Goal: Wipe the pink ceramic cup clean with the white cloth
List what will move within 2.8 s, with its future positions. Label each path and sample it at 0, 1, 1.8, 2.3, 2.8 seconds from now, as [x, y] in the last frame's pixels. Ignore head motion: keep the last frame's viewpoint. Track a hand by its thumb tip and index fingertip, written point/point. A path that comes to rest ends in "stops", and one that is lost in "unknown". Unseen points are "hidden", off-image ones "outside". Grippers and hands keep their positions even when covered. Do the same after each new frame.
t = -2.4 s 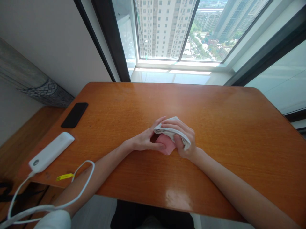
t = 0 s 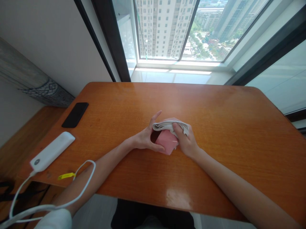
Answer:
pink ceramic cup: [166, 141] [166, 146] [168, 142] [164, 147] [162, 147]
white cloth: [171, 127] [175, 132] [176, 126] [172, 135] [171, 136]
left hand: [164, 153]/[160, 111] [164, 161]/[168, 115] [166, 158]/[173, 131] [165, 158]/[169, 140] [168, 150]/[168, 141]
right hand: [172, 125]/[161, 126] [173, 142]/[163, 135] [180, 122]/[166, 126] [168, 148]/[160, 134] [170, 151]/[157, 137]

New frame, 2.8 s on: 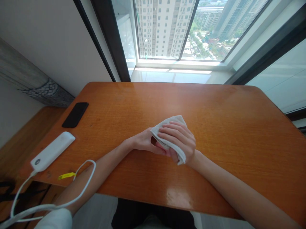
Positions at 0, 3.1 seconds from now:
pink ceramic cup: [162, 146] [170, 145]
white cloth: [171, 135] [177, 128]
left hand: [168, 150]/[168, 141] outside
right hand: [170, 150]/[157, 136] [182, 123]/[166, 129]

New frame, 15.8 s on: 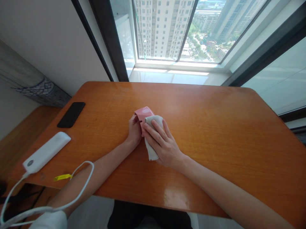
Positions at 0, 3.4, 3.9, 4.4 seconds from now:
pink ceramic cup: [144, 117] [147, 135] [149, 131] [151, 127]
white cloth: [153, 135] [162, 143] [158, 140] [160, 144]
left hand: [146, 114]/[146, 121] [156, 132]/[161, 126] unknown
right hand: [151, 148]/[143, 132] [159, 152]/[148, 146] [155, 150]/[142, 145] [157, 155]/[143, 146]

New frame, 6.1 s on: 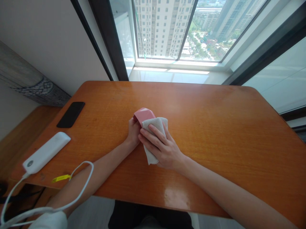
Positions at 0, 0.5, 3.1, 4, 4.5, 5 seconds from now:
white cloth: [154, 136] [158, 140] [159, 138] [158, 139] [159, 139] [161, 140]
right hand: [152, 148]/[139, 138] [154, 153]/[143, 138] [152, 152]/[138, 141] [152, 152]/[137, 142] [153, 152]/[138, 144] [153, 155]/[138, 152]

